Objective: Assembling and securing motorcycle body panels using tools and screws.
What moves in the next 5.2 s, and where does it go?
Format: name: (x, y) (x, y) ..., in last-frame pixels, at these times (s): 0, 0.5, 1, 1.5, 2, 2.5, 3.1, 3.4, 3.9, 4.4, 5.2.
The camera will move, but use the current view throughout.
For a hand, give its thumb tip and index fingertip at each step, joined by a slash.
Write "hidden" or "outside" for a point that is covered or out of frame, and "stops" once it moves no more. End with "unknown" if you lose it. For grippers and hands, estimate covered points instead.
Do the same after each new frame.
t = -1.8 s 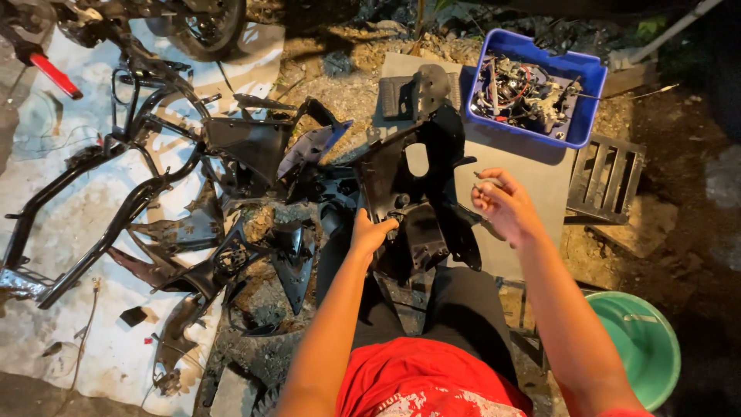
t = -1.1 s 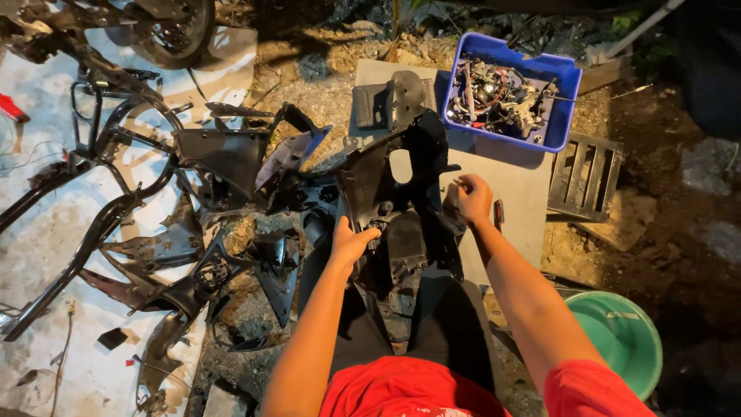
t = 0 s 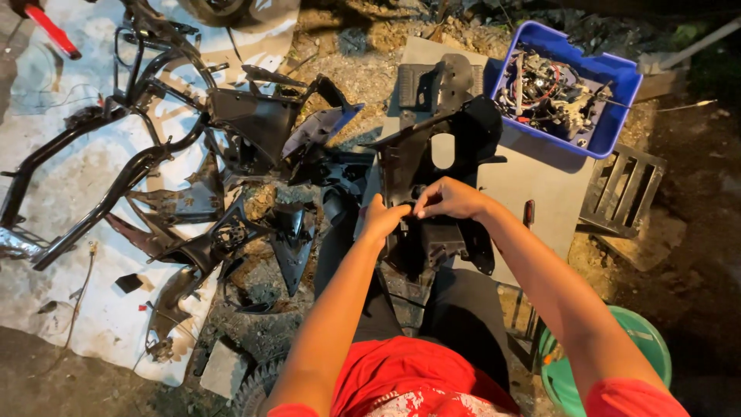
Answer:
black plastic motorcycle body panel: (437, 185) (442, 179) (445, 179) (447, 180) (451, 180) (453, 179) stops
left hand: (406, 208)/(395, 197) (410, 206)/(395, 199) (412, 203)/(381, 191) (409, 200)/(400, 208) (408, 209)/(408, 211) (409, 217)/(415, 209) (414, 214)/(417, 210) stops
right hand: (420, 215)/(417, 212) (419, 215)/(417, 209) (417, 213)/(421, 204) (419, 214)/(422, 206) (424, 211)/(417, 206) (427, 215)/(422, 208) (426, 213)/(426, 207) (426, 211)/(428, 207) stops

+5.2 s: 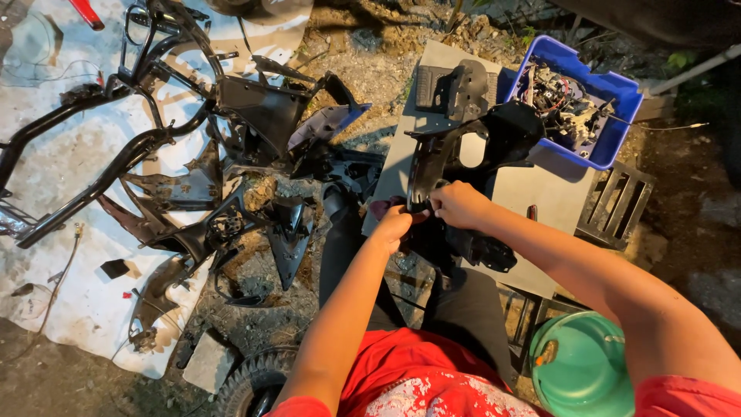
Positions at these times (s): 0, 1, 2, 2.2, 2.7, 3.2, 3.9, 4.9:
black plastic motorcycle body panel: (465, 182) (468, 182) (463, 190) (458, 185) (447, 180) (451, 181) (455, 184) (458, 186)
orange-handled screwdriver: hidden hidden (515, 231) (515, 231) (515, 231) (515, 229) (616, 246) (538, 249)
right hand: (438, 215)/(439, 209) (443, 213)/(446, 209) (541, 192)/(541, 187) (549, 241)/(564, 236) (513, 248)/(534, 241) (508, 234)/(510, 229) (626, 246)/(624, 241) (516, 226)/(522, 215)

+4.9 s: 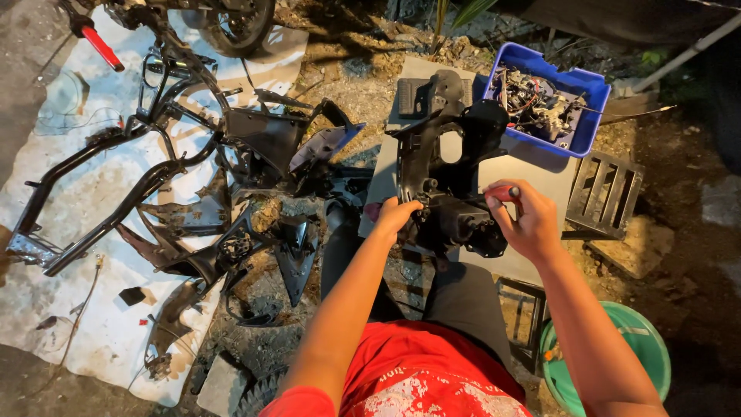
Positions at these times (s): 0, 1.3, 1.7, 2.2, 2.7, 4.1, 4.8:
orange-handled screwdriver: (489, 193) (456, 200) (454, 203) (445, 203) (450, 200) (484, 219) (495, 227)
left hand: (420, 204)/(417, 206) (420, 204)/(420, 204) (421, 201)/(420, 201) (421, 201)/(421, 201) (422, 201)/(420, 199) (422, 210)/(422, 205) (433, 210)/(422, 207)
right hand: (491, 198)/(494, 187) (460, 208)/(478, 195) (459, 208)/(471, 194) (449, 208)/(458, 197) (456, 197)/(483, 199) (491, 220)/(509, 204) (498, 229)/(514, 229)

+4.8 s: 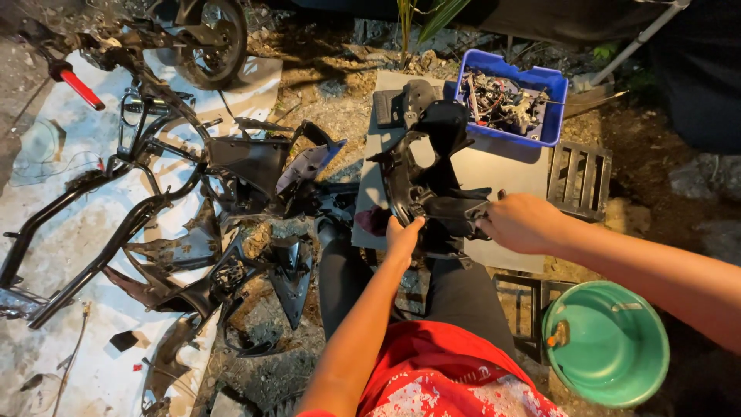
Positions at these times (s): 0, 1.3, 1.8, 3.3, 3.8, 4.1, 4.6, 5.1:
orange-handled screwdriver: (476, 215) (460, 214) (456, 209) (465, 214) (463, 211) (458, 217) (460, 210) (455, 214)
right hand: (482, 223)/(497, 222) (468, 225)/(480, 212) (482, 209)/(476, 200) (496, 222)/(493, 214) (496, 219)/(484, 202) (487, 226)/(484, 218) (486, 213)/(478, 191) (452, 217)/(475, 208)

